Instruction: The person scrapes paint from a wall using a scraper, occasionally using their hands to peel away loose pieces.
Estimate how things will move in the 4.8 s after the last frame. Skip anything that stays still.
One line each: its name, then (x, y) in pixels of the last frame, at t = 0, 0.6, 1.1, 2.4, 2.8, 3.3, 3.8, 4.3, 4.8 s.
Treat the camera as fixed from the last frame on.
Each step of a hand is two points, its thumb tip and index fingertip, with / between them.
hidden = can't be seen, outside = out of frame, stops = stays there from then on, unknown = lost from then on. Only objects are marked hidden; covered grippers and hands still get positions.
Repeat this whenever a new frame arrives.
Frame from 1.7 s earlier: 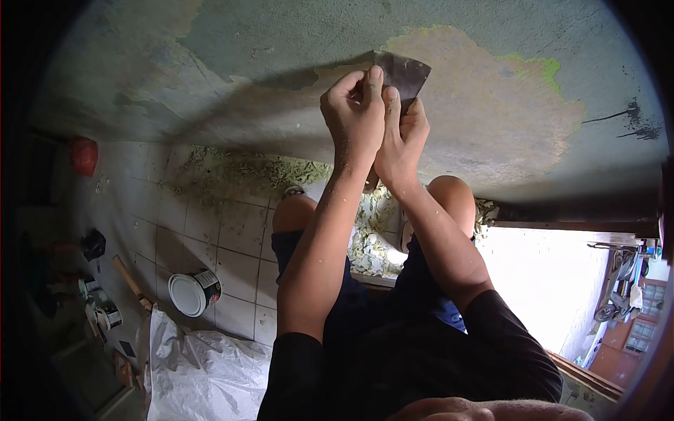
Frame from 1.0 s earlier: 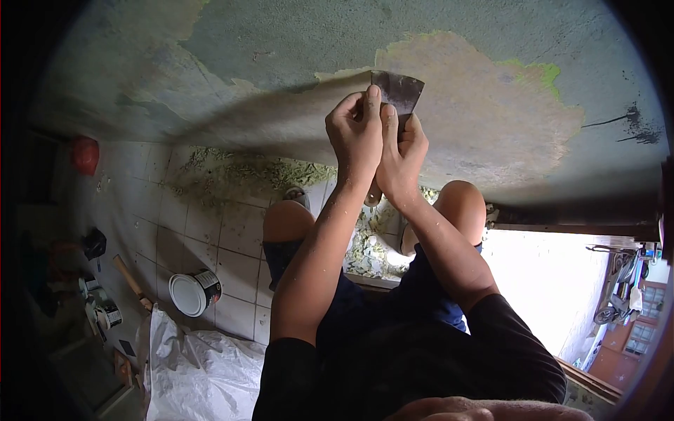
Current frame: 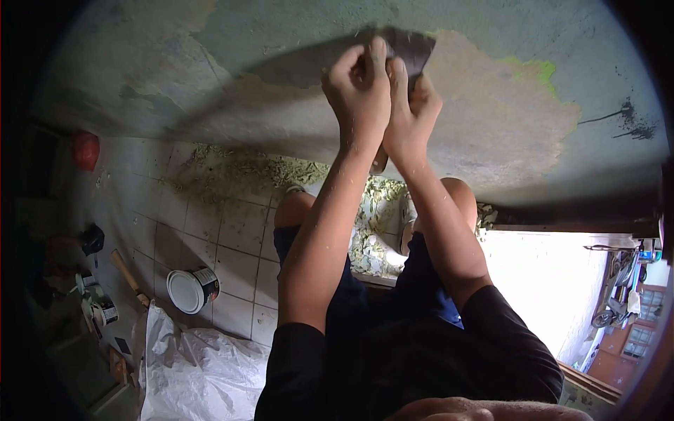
metal paint scraper with wooden handle: (406, 61) (396, 90) (397, 71) (376, 117) (356, 107) (350, 90) (347, 87) (354, 95) (356, 93)
left hand: (380, 41)/(378, 69) (372, 78)/(379, 100) (368, 55)/(374, 79) (362, 102)/(369, 102) (339, 95)/(336, 104) (362, 95)/(341, 84) (362, 93)/(341, 84) (365, 99)/(348, 86) (365, 96)/(351, 85)
right hand: (396, 66)/(384, 72) (390, 97)/(381, 103) (386, 75)/(381, 86) (397, 149)/(385, 131) (378, 141)/(367, 125) (372, 136)/(355, 122) (375, 132)/(356, 124) (377, 143)/(360, 138) (378, 138)/(360, 124)

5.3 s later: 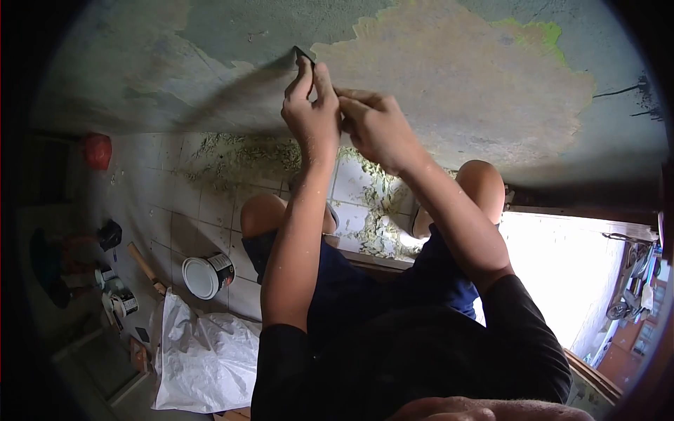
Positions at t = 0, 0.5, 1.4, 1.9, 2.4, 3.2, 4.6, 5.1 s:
metal paint scraper with wooden handle: (311, 65) (327, 72) (326, 68) (311, 72) (301, 75) (376, 91) (347, 40) (366, 86)
left hand: (323, 68)/(305, 63) (338, 72)/(328, 70) (338, 75)/(326, 68) (325, 80)/(321, 76) (314, 66)/(292, 63) (361, 67)/(367, 74) (317, 24)/(333, 41) (346, 58)/(354, 73)
right hand: (340, 103)/(328, 92) (354, 111)/(341, 103) (348, 109)/(338, 108) (343, 115)/(333, 102) (330, 100)/(314, 109) (381, 123)/(364, 127) (376, 75)/(372, 94) (366, 124)/(363, 138)

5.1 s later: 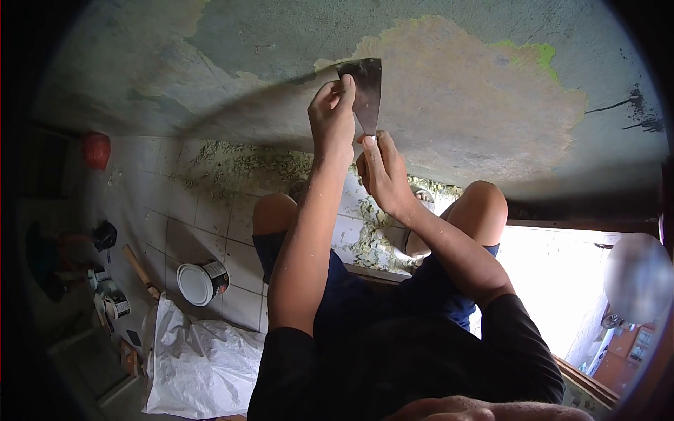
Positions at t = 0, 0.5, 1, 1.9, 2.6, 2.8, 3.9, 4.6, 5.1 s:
metal paint scraper with wooden handle: (366, 103) (366, 100) (361, 100) (373, 96) (366, 94) (354, 80) (374, 92) (370, 92) (377, 93)
left hand: (349, 75)/(356, 89) (348, 73)/(358, 91) (345, 71)/(349, 89) (352, 72)/(361, 93) (346, 69)/(358, 93) (329, 62)/(346, 81) (347, 69)/(365, 87) (343, 66)/(358, 88) (350, 71)/(367, 90)
right hand: (366, 140)/(362, 153) (370, 139)/(371, 141) (363, 136)/(364, 144) (385, 136)/(385, 146) (377, 129)/(383, 144) (379, 113)/(385, 123) (395, 133)/(397, 92) (391, 138)/(389, 102) (395, 128)/(395, 90)

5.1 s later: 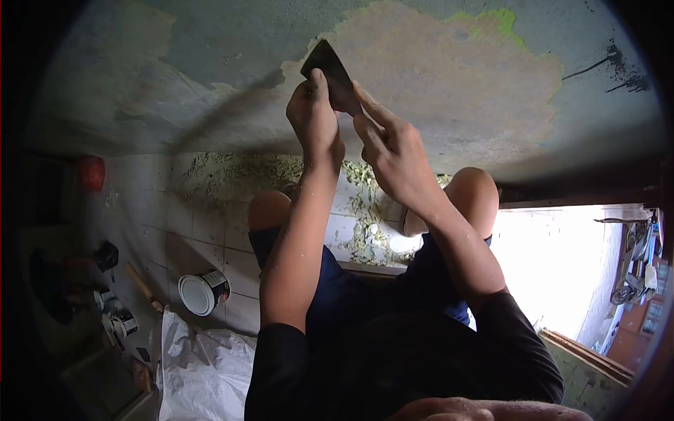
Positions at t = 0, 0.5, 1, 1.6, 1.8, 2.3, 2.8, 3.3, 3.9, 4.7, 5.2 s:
metal paint scraper with wooden handle: (339, 86) (330, 82) (331, 86) (357, 105) (349, 93) (340, 75) (336, 68) (337, 71) (343, 63) (336, 66) (340, 21)
left hand: (312, 68)/(331, 85) (307, 66)/(329, 80) (306, 63)/(318, 84) (333, 80)/(335, 102) (310, 92)/(339, 106) (316, 122)/(344, 147) (341, 132)/(333, 116) (328, 124)/(339, 120) (323, 120)/(339, 131) (324, 122)/(330, 132) (320, 87)/(325, 100)
right hand: (357, 117)/(355, 80) (357, 121)/(356, 84) (345, 124)/(347, 132) (348, 123)/(350, 132) (346, 109)/(353, 113) (327, 90)/(328, 100) (336, 86)/(327, 92) (342, 89)/(330, 93) (337, 72)/(331, 87) (336, 70)/(332, 93) (335, 28)/(327, 48)

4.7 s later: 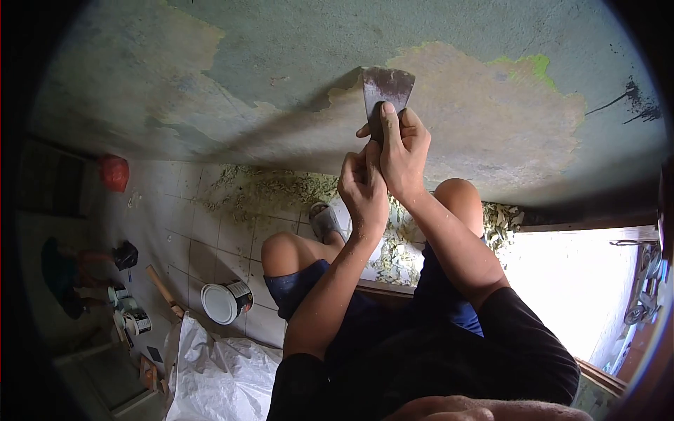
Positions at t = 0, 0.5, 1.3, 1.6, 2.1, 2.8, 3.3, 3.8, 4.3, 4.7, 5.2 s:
metal paint scraper with wooden handle: (384, 99) (393, 57) (402, 94) (400, 92) (397, 88) (392, 91) (392, 78) (390, 90) (384, 83) (380, 88) (369, 79)
left hand: (371, 152)/(374, 160) (372, 120)/(374, 131) (377, 150)/(379, 168) (375, 150)/(378, 168) (370, 144)/(371, 165) (370, 149)/(374, 168) (375, 139)/(378, 156) (375, 153)/(377, 166) (366, 150)/(368, 163) (366, 151)/(370, 166) (352, 143)/(356, 159)
right hand: (387, 104)/(381, 125) (391, 66)/(381, 84) (401, 98)/(397, 105) (398, 96)/(396, 106) (393, 91)/(389, 97) (388, 93)/(385, 105) (392, 82)/(386, 94) (388, 93)/(381, 104) (380, 87)/(373, 100) (375, 91)/(369, 102) (370, 81)/(361, 98)

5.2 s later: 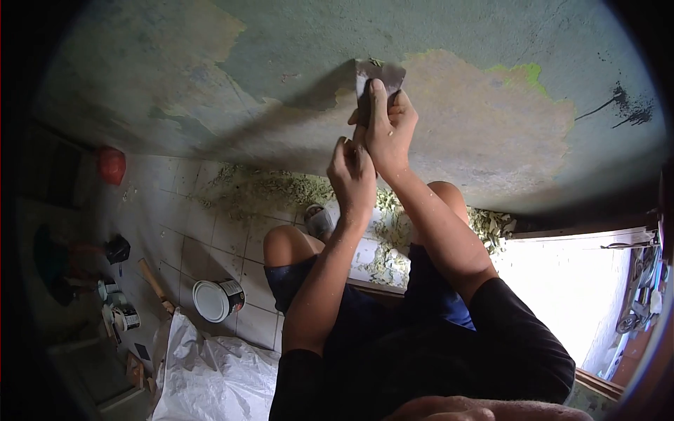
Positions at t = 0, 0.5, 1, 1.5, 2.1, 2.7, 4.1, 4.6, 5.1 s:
metal paint scraper with wooden handle: (377, 81) (385, 83) (394, 87) (392, 74) (401, 91) (404, 42) (397, 97) (388, 82) (388, 97)
left hand: (357, 140)/(360, 156) (367, 140)/(368, 159) (376, 146)/(376, 164) (366, 129)/(365, 152) (380, 149)/(382, 168) (373, 101)/(371, 121) (379, 148)/(389, 170) (365, 134)/(370, 161) (370, 147)/(374, 169)
right hand: (379, 82)/(369, 98) (384, 83)/(376, 100) (393, 87)/(387, 106) (392, 73)/(380, 87) (400, 93)/(395, 108) (403, 45)/(392, 65) (394, 98)/(389, 117) (387, 81)/(377, 98) (386, 97)/(382, 117)

